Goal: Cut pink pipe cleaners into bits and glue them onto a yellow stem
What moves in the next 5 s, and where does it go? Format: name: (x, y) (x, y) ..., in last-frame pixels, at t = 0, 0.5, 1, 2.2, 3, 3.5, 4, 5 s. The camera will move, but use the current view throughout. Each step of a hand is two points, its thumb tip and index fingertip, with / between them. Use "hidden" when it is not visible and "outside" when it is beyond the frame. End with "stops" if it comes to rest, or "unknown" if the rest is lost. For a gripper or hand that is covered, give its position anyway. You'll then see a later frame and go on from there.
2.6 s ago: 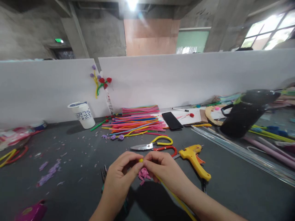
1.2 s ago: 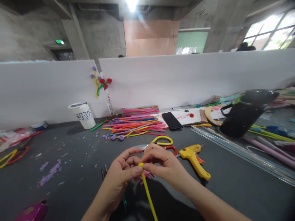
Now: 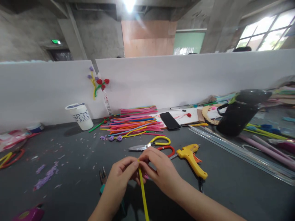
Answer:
yellow pipe cleaner: (143, 192) (126, 193) (134, 192) (137, 190) (142, 192) (152, 190) (145, 191) (141, 190)
left hand: (142, 161)/(146, 167) (140, 163)/(142, 171) (142, 165)/(142, 173) (141, 162)/(145, 166) (138, 159)/(137, 165) (137, 158)/(138, 166) (144, 163)/(145, 171) (143, 164)/(143, 175)
right hand: (141, 162)/(140, 166) (142, 160)/(138, 158) (142, 161)/(140, 164) (142, 160)/(141, 161) (135, 168)/(140, 176) (138, 165)/(141, 174) (142, 161)/(139, 160) (141, 162)/(142, 164)

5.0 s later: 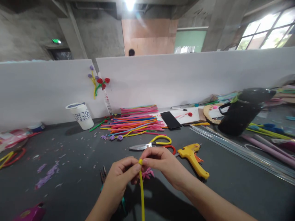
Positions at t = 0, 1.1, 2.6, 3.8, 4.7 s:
yellow pipe cleaner: (142, 190) (137, 194) (127, 190) (142, 159) (138, 166)
left hand: (144, 164)/(144, 174) (141, 165)/(143, 174) (141, 162)/(142, 166) (139, 163)/(143, 164) (139, 165)/(141, 162)

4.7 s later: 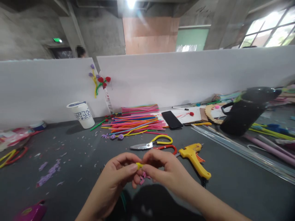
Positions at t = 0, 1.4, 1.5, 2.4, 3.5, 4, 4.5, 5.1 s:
yellow pipe cleaner: (139, 166) (141, 162) (140, 162) (140, 160) (142, 186) (127, 189) (129, 188) (162, 192)
left hand: (140, 164)/(142, 162) (142, 164)/(143, 162) (142, 164)/(142, 162) (143, 162)/(143, 161) (139, 160)/(136, 159) (136, 161)/(133, 159) (140, 162)/(140, 153) (141, 163)/(140, 160)
right hand: (144, 166)/(143, 167) (145, 160)/(145, 165) (145, 160)/(145, 165) (145, 159)/(145, 165) (139, 159)/(142, 161) (139, 174)/(135, 175) (141, 172)/(140, 174) (146, 163)/(139, 161)

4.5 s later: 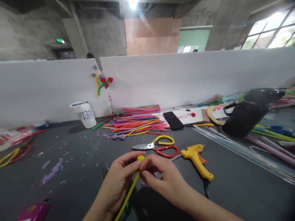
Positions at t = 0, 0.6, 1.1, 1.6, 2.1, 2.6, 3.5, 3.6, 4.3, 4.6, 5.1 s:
yellow pipe cleaner: (132, 188) (165, 193) (142, 162) (165, 194) (160, 187) (143, 162) (143, 160) stops
left hand: (143, 162)/(143, 153) (144, 163)/(143, 160) (145, 164)/(143, 163) (141, 158)/(138, 156) (147, 163)/(144, 164) (144, 162)/(143, 163) (144, 162)/(143, 161) (144, 162)/(143, 162) (142, 160)/(141, 159) (141, 161)/(141, 161) (139, 168)/(141, 168)
right hand: (144, 172)/(143, 174) (148, 164)/(142, 161) (149, 162)/(146, 165) (147, 164)/(144, 167) (149, 167)/(151, 172) (147, 163)/(147, 168) (146, 162)/(145, 165) (146, 162)/(145, 165) (145, 167)/(143, 169) (146, 167)/(144, 170) (144, 174)/(143, 174)

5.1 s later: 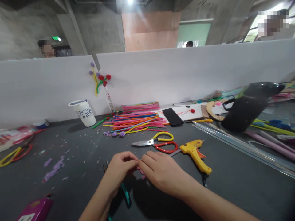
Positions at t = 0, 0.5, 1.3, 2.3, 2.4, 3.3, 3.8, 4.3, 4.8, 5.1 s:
yellow pipe cleaner: (141, 155) (141, 156) (143, 154) hidden hidden hidden (162, 184) (154, 173) (141, 183) (140, 183)
left hand: (138, 164)/(140, 164) (142, 159)/(146, 159) (143, 153)/(142, 160) (142, 153)/(140, 169) (142, 154)/(138, 169) (143, 155)/(140, 169) (141, 159)/(143, 171) (141, 153)/(142, 154) (144, 157)/(145, 161) (147, 158)/(146, 168)
right hand: (143, 169)/(142, 170) (145, 163)/(145, 165) (146, 160)/(148, 165) (146, 164)/(146, 168) (145, 164)/(145, 166) (144, 166)/(144, 170) (145, 162)/(145, 167) (140, 155)/(143, 167) (146, 153)/(143, 151) (147, 155)/(145, 160)

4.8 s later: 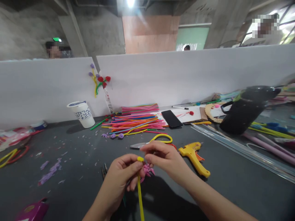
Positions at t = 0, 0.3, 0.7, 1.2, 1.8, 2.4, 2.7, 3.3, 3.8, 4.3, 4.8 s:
yellow pipe cleaner: (139, 187) (138, 187) (141, 187) (148, 186) (133, 182) (136, 189) (142, 185) (140, 185) (136, 184) (126, 189) (128, 187)
left hand: (142, 160)/(143, 164) (145, 161)/(144, 172) (144, 161)/(144, 174) (144, 159)/(147, 169) (141, 161)/(144, 165) (143, 164)/(148, 172) (145, 164)/(148, 170) (145, 160)/(146, 166) (143, 158)/(144, 163) (146, 163)/(141, 173) (145, 162)/(141, 174)
right hand: (145, 156)/(141, 154) (146, 158)/(143, 163) (146, 160)/(146, 164) (146, 162)/(147, 169) (143, 158)/(142, 159) (142, 161)/(142, 157) (142, 160)/(145, 153) (143, 158)/(144, 160) (143, 158)/(140, 156) (144, 168)/(142, 169) (143, 165)/(145, 164)

